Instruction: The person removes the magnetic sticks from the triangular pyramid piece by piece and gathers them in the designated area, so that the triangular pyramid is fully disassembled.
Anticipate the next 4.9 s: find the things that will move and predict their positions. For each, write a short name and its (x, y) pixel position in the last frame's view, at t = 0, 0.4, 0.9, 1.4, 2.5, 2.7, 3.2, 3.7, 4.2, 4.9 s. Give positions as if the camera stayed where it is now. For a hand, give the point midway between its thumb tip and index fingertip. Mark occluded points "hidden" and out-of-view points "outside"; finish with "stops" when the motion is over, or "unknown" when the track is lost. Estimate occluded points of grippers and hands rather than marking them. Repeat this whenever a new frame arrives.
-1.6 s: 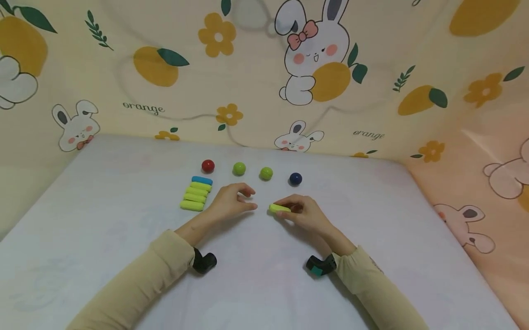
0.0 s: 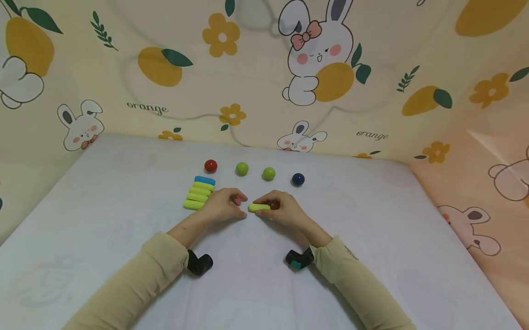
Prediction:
yellow-green magnetic stick: (260, 207) (259, 208) (260, 209) (260, 208) (258, 206) (256, 206) (247, 203) (239, 200) (227, 198) (208, 202)
left hand: (251, 207) (252, 207) (259, 207) (261, 208) (260, 207) (258, 207) (249, 203) (240, 201) (227, 200) (210, 204)
right hand: (260, 208) (264, 207) (278, 207) (283, 207) stops

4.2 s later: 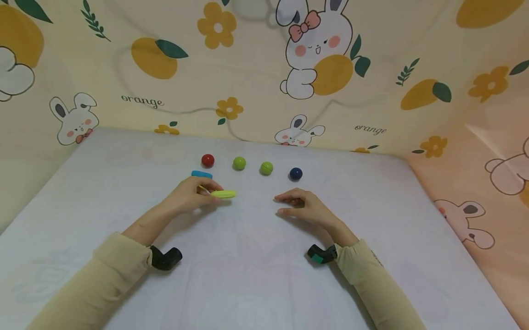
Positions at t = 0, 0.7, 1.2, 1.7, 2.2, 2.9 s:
yellow-green magnetic stick: (224, 193) (205, 197) (190, 204) stops
left hand: (225, 195) (208, 199) (194, 205) (192, 208) (193, 206) (190, 198)

